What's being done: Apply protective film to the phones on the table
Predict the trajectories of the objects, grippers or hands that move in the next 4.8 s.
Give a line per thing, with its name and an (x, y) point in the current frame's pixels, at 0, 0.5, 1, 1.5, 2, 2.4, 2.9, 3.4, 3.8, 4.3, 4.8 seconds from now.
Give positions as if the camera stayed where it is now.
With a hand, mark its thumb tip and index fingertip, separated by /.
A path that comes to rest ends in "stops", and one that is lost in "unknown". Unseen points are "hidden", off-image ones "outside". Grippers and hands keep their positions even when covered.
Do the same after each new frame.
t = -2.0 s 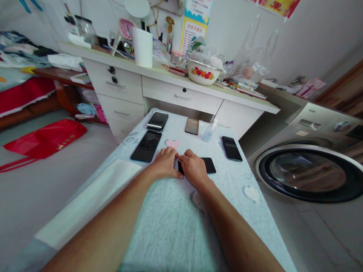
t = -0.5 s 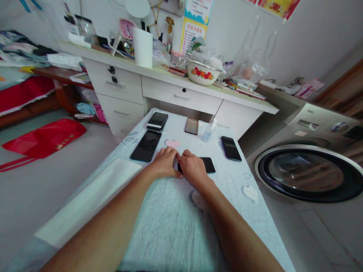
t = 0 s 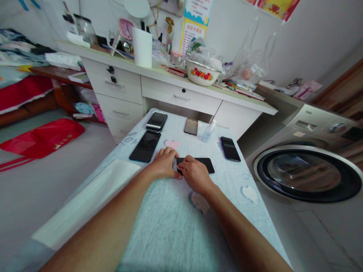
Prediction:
right hand: (182, 169)/(178, 171) (182, 173)/(178, 177) (182, 173)/(179, 176) (183, 171)/(180, 173) (187, 169)/(184, 171) (182, 173)/(180, 177) (187, 173)/(184, 176) (184, 176)/(180, 178) (189, 174)/(186, 176) (184, 176)/(181, 179) (190, 174)/(187, 176)

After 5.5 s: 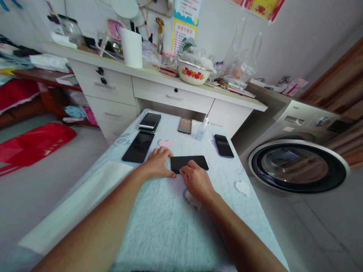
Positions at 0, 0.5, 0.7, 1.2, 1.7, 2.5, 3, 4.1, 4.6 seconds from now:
right hand: (183, 171)/(180, 174) (185, 171)/(183, 174) (189, 170)/(187, 173) (198, 168)/(196, 170) (204, 167)/(203, 168) (208, 164)/(207, 166) (202, 167)/(200, 168) (206, 165)/(204, 166) (207, 163)/(206, 165)

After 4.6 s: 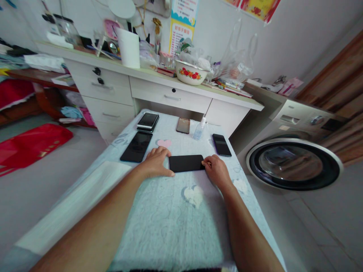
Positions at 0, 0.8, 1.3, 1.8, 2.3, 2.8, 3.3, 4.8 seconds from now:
right hand: (205, 162)/(204, 164) (202, 157)/(202, 158) (201, 155)/(200, 156) (203, 156)/(202, 158) (202, 156)/(201, 158) (201, 157)/(200, 158) (200, 157)/(198, 159) (192, 161)/(190, 162)

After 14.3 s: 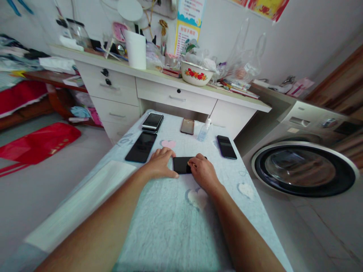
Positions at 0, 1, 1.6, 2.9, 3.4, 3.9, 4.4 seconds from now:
left hand: (176, 177)/(175, 159) (176, 177)/(175, 159) (176, 177)/(175, 159) (176, 175)/(175, 158) (176, 174)/(177, 158) (178, 173)/(176, 159) (180, 171)/(175, 161)
right hand: (192, 164)/(188, 164) (199, 162)/(197, 163) (192, 167)/(189, 170) (210, 167)/(208, 168) (211, 165)/(209, 168) (213, 163)/(212, 166) (214, 158)/(215, 163)

